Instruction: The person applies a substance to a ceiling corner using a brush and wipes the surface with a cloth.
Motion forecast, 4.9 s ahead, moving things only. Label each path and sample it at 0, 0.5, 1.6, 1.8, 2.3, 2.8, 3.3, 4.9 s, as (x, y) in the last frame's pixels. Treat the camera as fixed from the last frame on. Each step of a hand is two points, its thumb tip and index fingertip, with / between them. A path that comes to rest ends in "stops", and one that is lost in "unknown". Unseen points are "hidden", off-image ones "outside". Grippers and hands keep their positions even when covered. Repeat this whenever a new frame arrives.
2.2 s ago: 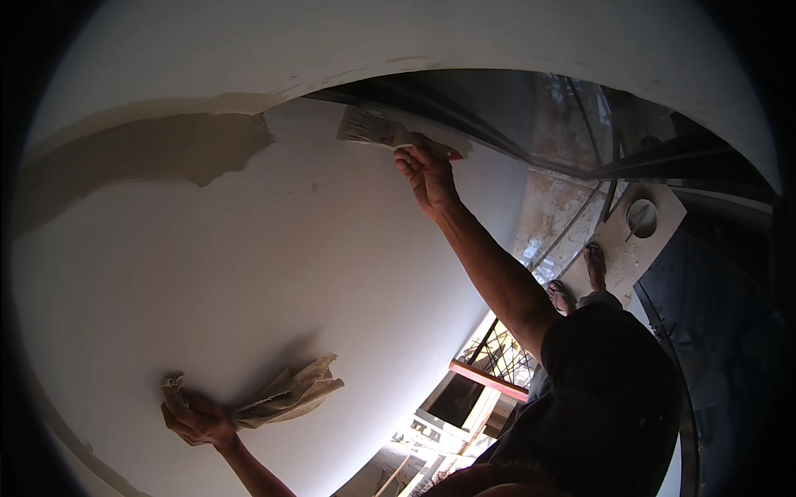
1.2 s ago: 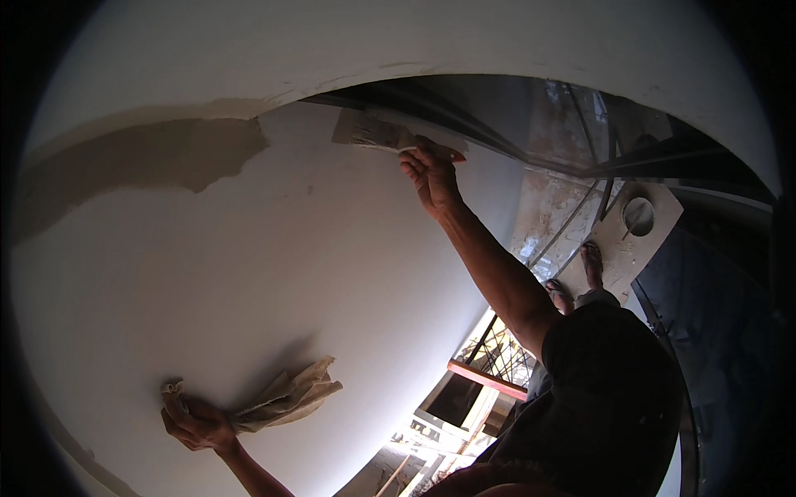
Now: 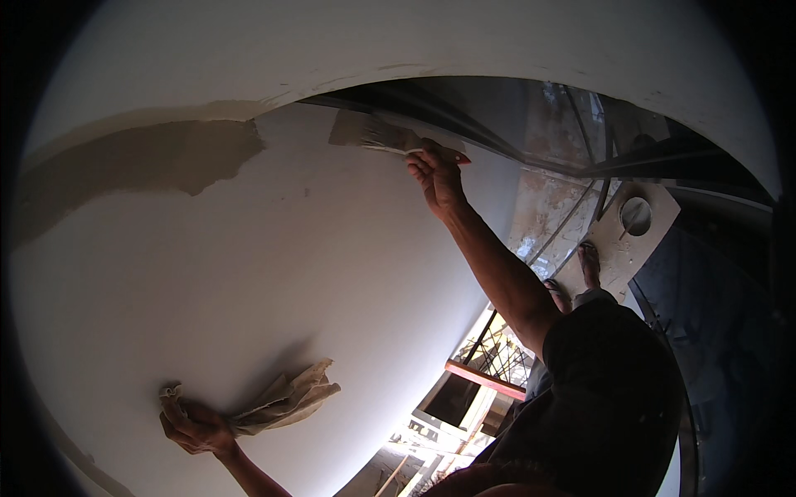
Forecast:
paintbrush with red-tipped handle: (409, 142) (416, 145) (408, 142) (413, 144) (400, 139) (402, 140) (409, 142) (429, 149)
right hand: (427, 144)/(422, 144) (435, 149)/(428, 145) (429, 147)/(423, 144) (432, 149)/(428, 146) (424, 146)/(416, 141) (425, 145)/(418, 144) (429, 146)/(423, 145) (443, 152)/(444, 145)

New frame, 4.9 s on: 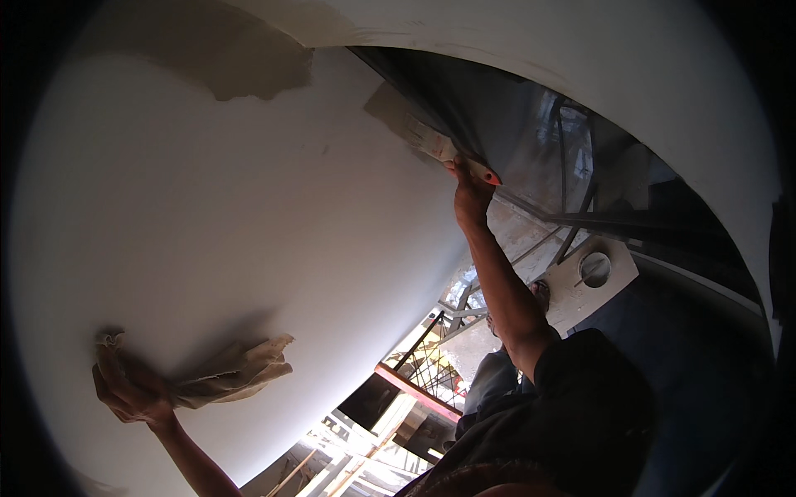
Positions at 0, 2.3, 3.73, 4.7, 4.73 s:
paintbrush with red-tipped handle: (445, 150) (588, 291) (606, 278) (474, 159) (464, 155)
beige cloth rag: (205, 383) (322, 346) (447, 339) (166, 387) (159, 387)
left hand: (117, 359)/(100, 347) (237, 390)/(224, 384) (427, 338)/(426, 335) (62, 361)/(43, 351) (58, 357)/(41, 346)
right hand: (459, 157)/(460, 151) (590, 293)/(594, 291) (612, 282)/(613, 282) (499, 175)/(488, 171) (490, 169)/(479, 165)

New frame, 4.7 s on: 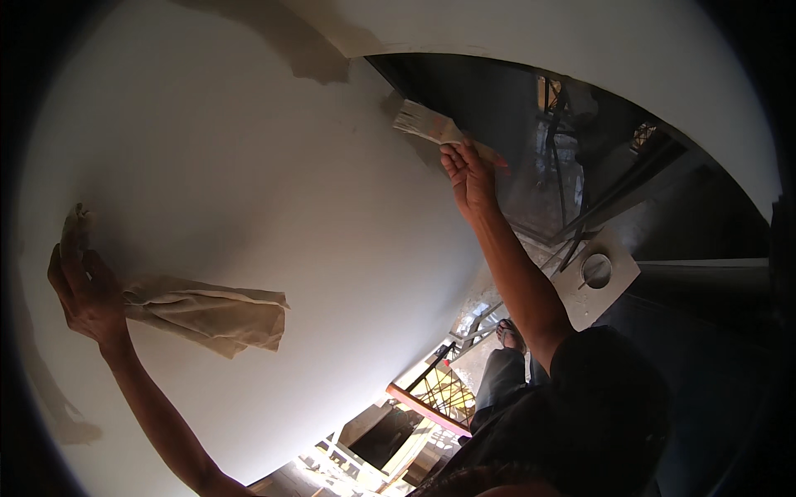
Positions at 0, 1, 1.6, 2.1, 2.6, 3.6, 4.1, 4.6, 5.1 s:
paintbrush with red-tipped handle: (450, 134) (398, 96) stops
beige cloth rag: (177, 307) (161, 342) (156, 341) (159, 339) (162, 340) (165, 334) (165, 332) (165, 333) (161, 338)
left hand: (85, 247)/(74, 223) (51, 259)/(46, 242) (50, 259)/(46, 241) (55, 256)/(52, 238) (56, 254)/(54, 238) (59, 257)/(54, 241) (59, 255)/(56, 238) (61, 253)/(57, 236) (53, 259)/(51, 243)
right hand: (470, 141)/(463, 142) (418, 98)/(403, 97) (413, 91)/(393, 90) (414, 91)/(395, 87) (418, 92)/(401, 91) (409, 99)/(396, 94) stops

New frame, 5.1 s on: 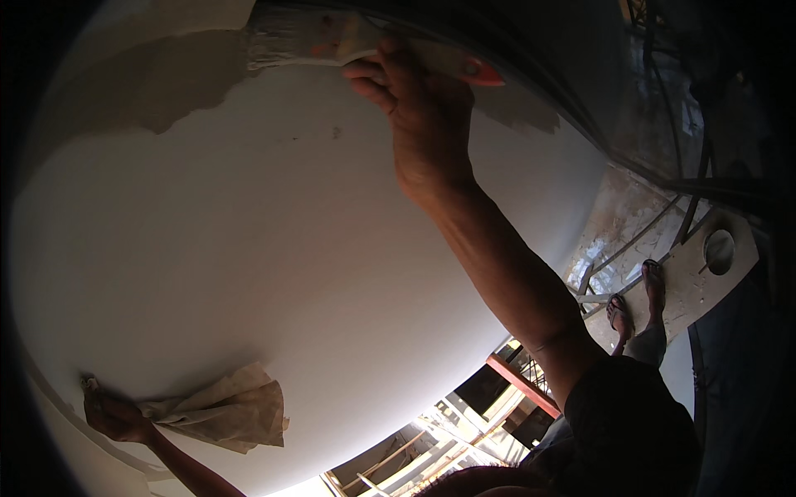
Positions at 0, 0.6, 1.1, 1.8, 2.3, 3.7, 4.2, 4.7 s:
paintbrush with red-tipped handle: (361, 39) (373, 41) (384, 45) (404, 50) (414, 55) (449, 68) (439, 65) (438, 63)
right hand: (388, 39)/(368, 49) (405, 43)/(378, 54) (415, 46)/(388, 59) (434, 55)/(412, 62) (443, 60)/(421, 66) (473, 79)/(460, 78) (469, 80)/(454, 79) (465, 73)/(451, 71)

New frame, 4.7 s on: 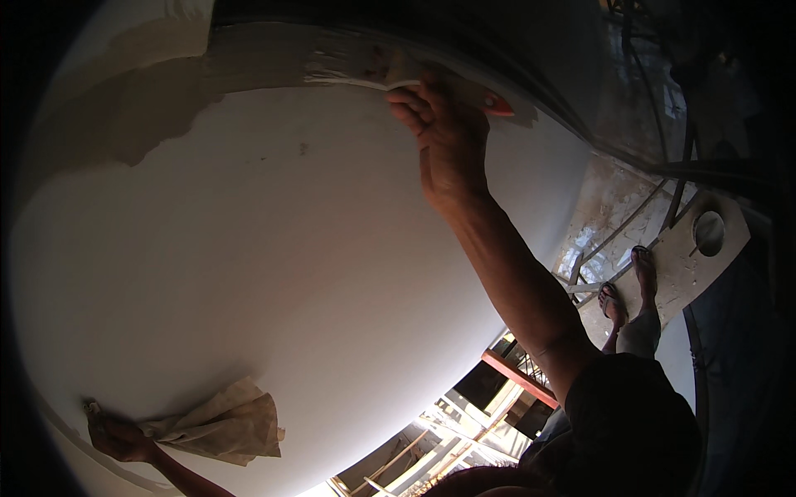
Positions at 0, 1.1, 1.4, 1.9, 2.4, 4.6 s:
paintbrush with red-tipped handle: (402, 68) (426, 76) (445, 89) (322, 69) (289, 82) (708, 273)
right hand: (429, 77)/(415, 75) (449, 84)/(436, 84) (467, 97)/(455, 93) (363, 76)/(347, 78) (321, 84)/(314, 84) (720, 271)/(717, 268)

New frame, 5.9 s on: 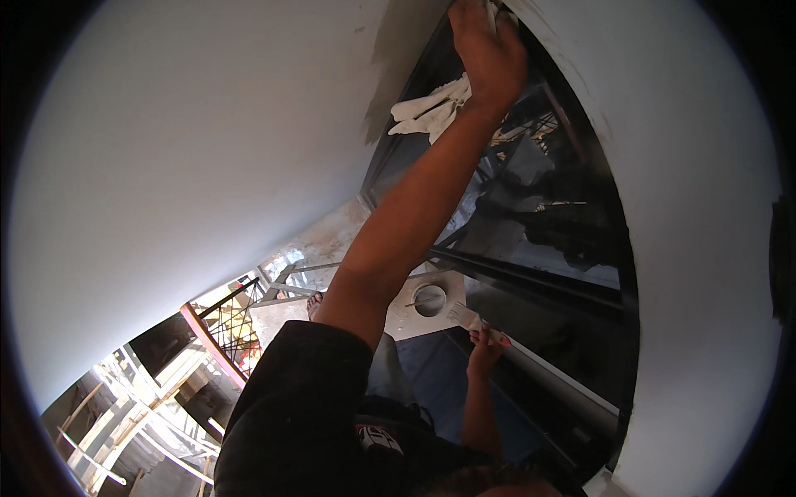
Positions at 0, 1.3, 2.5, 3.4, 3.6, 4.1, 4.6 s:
paintbrush with red-tipped handle: (475, 324) (487, 321) (487, 320) (488, 319) (491, 317) (488, 322) (468, 332)
beige cloth rag: (442, 106) (432, 111) (440, 108) (431, 102) (442, 115) (408, 134) (430, 153)
left hand: (502, 15)/outside (498, 21)/outside (489, 23)/outside (489, 20)/outside (505, 27)/outside (453, 89)/(444, 72) (447, 80)/(454, 86)
right hand: (485, 326)/(484, 326) (493, 320)/(492, 320) (497, 321)/(493, 321) (498, 320)/(493, 320) (500, 318)/(498, 317) (496, 321)/(496, 318) (479, 336)/(477, 335)

